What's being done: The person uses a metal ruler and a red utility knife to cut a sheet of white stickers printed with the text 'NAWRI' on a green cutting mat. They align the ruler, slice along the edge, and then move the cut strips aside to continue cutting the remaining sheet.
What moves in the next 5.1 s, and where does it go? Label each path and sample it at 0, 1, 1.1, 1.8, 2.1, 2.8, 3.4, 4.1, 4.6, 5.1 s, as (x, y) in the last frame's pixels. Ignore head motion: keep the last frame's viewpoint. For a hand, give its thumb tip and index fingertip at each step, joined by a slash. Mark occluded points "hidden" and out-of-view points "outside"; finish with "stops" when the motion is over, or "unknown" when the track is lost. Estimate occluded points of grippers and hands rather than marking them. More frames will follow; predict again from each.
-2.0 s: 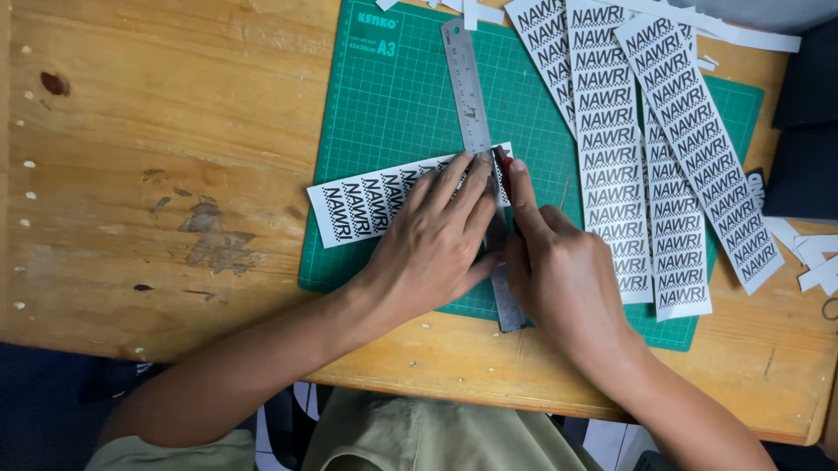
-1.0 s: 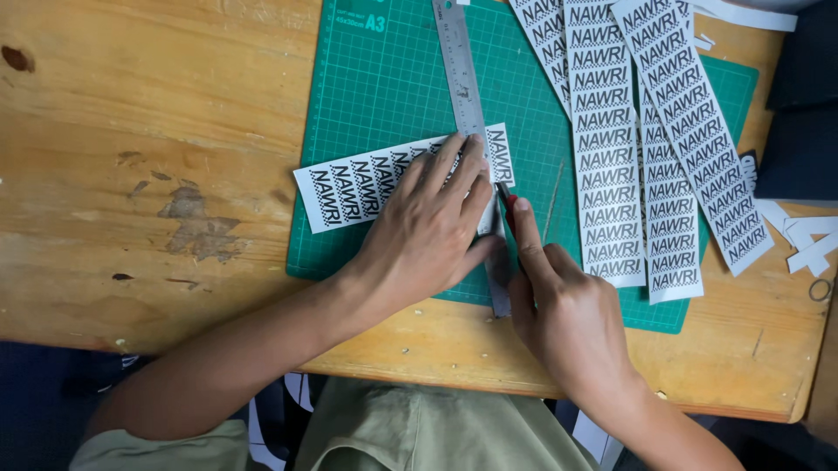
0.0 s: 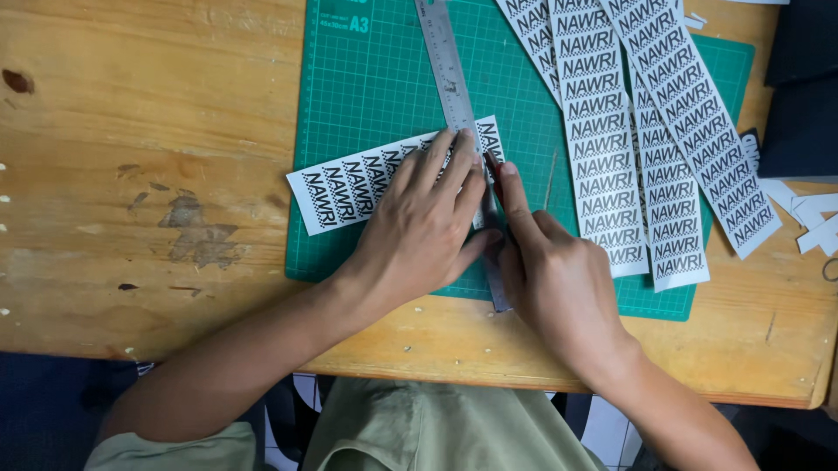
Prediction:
red utility knife: (503, 191) (502, 213) (502, 213) (507, 220) (556, 220) (551, 185) (546, 183) (508, 166) (496, 165) (559, 166)
left hand: (498, 230)/(478, 165) (494, 230)/(476, 166) (495, 230)/(475, 166) (495, 229)/(474, 163) (504, 231)/(479, 161) (502, 232)/(484, 143) (502, 231)/(490, 137) (494, 235)/(477, 148) (493, 236)/(474, 148) (502, 231)/(485, 130)
right hand: (506, 241)/(508, 169) (507, 267)/(509, 200) (510, 270)/(510, 201) (517, 274)/(515, 205) (556, 255)/(555, 176) (550, 209)/(546, 152) (541, 206)/(539, 149) (516, 201)/(516, 140) (517, 212)/(497, 143) (561, 199)/(554, 134)

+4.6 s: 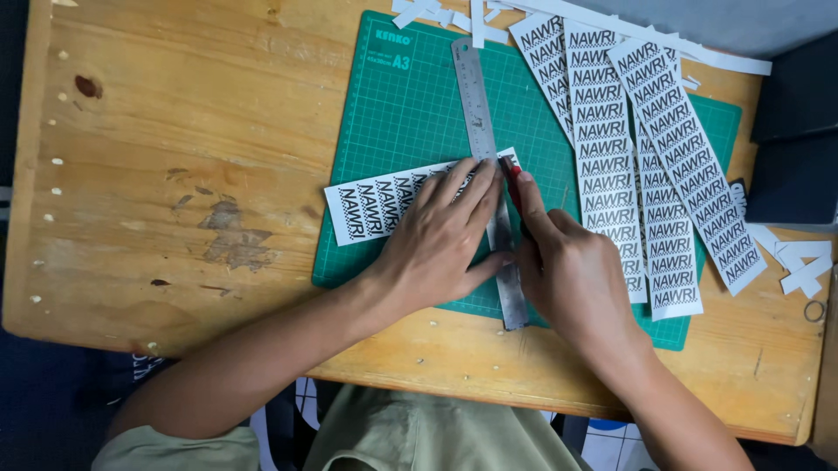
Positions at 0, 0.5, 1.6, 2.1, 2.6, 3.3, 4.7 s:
red utility knife: (517, 195) (573, 200) (600, 210) (757, 215) outside outside (539, 203)
single NAWRI sticker: (511, 175) (511, 175) (526, 176) (663, 155) outside outside hidden
left hand: (509, 259)/(498, 178) (519, 255)/(510, 163) (513, 255)/(540, 168) (581, 222)/(676, 152) (762, 187)/outside (769, 165)/outside (516, 250)/(494, 201)
right hand: (533, 238)/(520, 175) (574, 229)/(569, 171) (591, 235)/(586, 172) (734, 248)/(753, 168) outside outside (537, 230)/(548, 177)

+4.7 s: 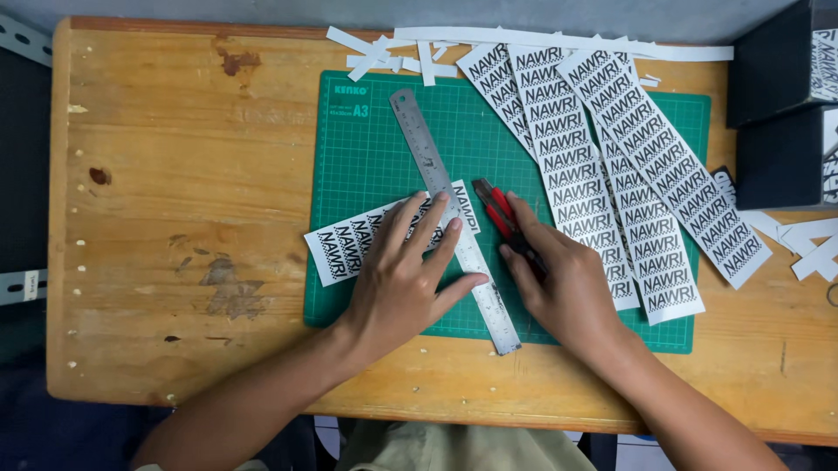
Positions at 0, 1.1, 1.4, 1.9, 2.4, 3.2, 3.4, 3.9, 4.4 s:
red utility knife: (505, 224) (508, 227) (508, 226) (508, 227) (507, 227) (508, 227) (508, 228) (501, 245) (511, 232)
left hand: (486, 273)/(458, 229) (475, 279)/(450, 216) (476, 272)/(449, 211) (475, 271)/(451, 208) (475, 271)/(449, 209) (478, 275)/(447, 216) stops
right hand: (508, 250)/(510, 198) (513, 255)/(511, 201) (512, 256)/(512, 203) (511, 256)/(511, 202) (512, 255)/(511, 204) (512, 255)/(512, 203) (512, 255)/(512, 202) (506, 268)/(496, 220) (521, 260)/(514, 210)

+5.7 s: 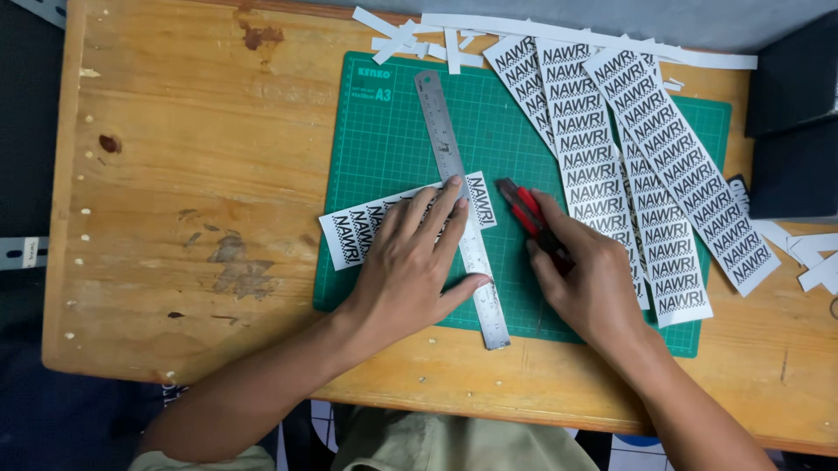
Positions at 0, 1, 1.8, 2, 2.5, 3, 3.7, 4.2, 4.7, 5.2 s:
red utility knife: (532, 222) (495, 210) (483, 208) (482, 209) (490, 242) (492, 258) (494, 265) (517, 276) (537, 244) (544, 245)
left hand: (489, 275)/(463, 206) (482, 282)/(462, 207) (483, 283)/(463, 214) (482, 282)/(462, 215) (483, 283)/(460, 212) (485, 275)/(465, 203) (484, 276)/(475, 205) (490, 276)/(474, 205) (490, 277)/(479, 206) (490, 275)/(503, 202)
right hand: (536, 248)/(537, 194) (504, 243)/(498, 179) (497, 255)/(482, 179) (500, 258)/(482, 181) (509, 292)/(490, 214) (509, 301)/(497, 233) (510, 309)/(497, 242) (533, 311)/(510, 237) (542, 268)/(524, 211) (537, 263)/(530, 205)

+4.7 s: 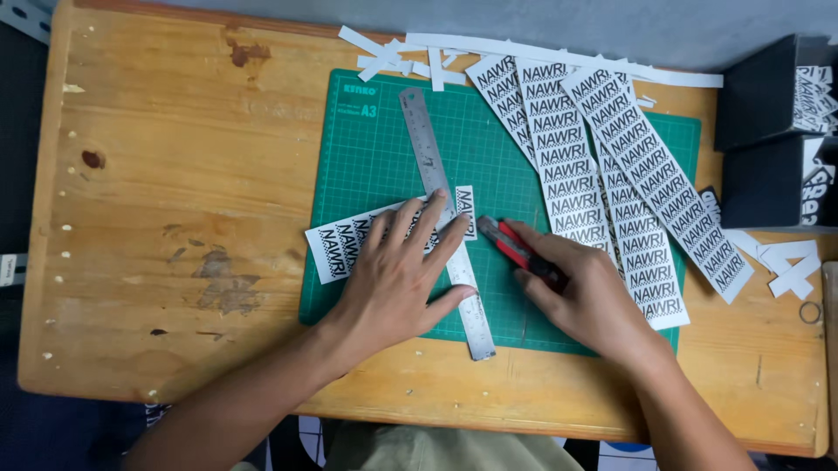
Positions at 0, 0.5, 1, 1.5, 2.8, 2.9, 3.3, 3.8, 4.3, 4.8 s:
metal ruler: (445, 221) (447, 221) (454, 224) (454, 224) (454, 224) (454, 224) (447, 224) (443, 224) (428, 233) (429, 226)
red utility knife: (521, 254) (527, 256) (577, 251) (722, 184) (672, 190) (622, 202) (529, 234) (522, 233) stops
single NAWRI sticker: (466, 212) (473, 206) (508, 174) (745, 85) hidden hidden hidden hidden hidden hidden
left hand: (476, 287)/(464, 218) (476, 285)/(487, 214) (492, 264)/(527, 195) (662, 176)/(785, 105) (613, 191)/(715, 123) (559, 197)/(637, 132) (446, 252)/(450, 205) (462, 267)/(444, 200) (443, 276)/(429, 212) (447, 267)/(428, 199)
right hand: (527, 278)/(508, 222) (521, 273)/(513, 217) (558, 271)/(572, 201) (705, 201)/(742, 140) (667, 200)/(679, 148) (616, 218)/(621, 164) (518, 261)/(524, 201) (510, 262)/(519, 203) stops

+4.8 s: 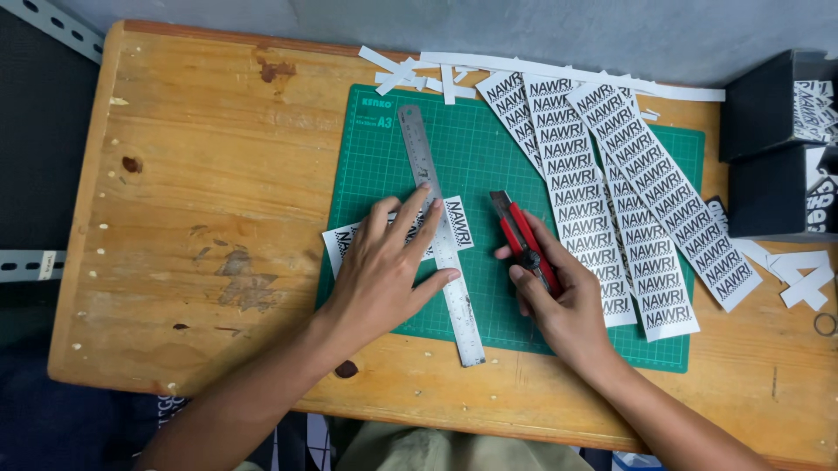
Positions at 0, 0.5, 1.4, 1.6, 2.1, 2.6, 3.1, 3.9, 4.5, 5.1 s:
left hand: (457, 271)/(440, 206) (460, 272)/(436, 200) (463, 275)/(437, 209) (463, 277)/(437, 212) (462, 279)/(440, 221) (462, 285)/(441, 222) (464, 282)/(441, 222) (465, 286)/(442, 221) (468, 285)/(443, 221) (467, 294)/(444, 222)

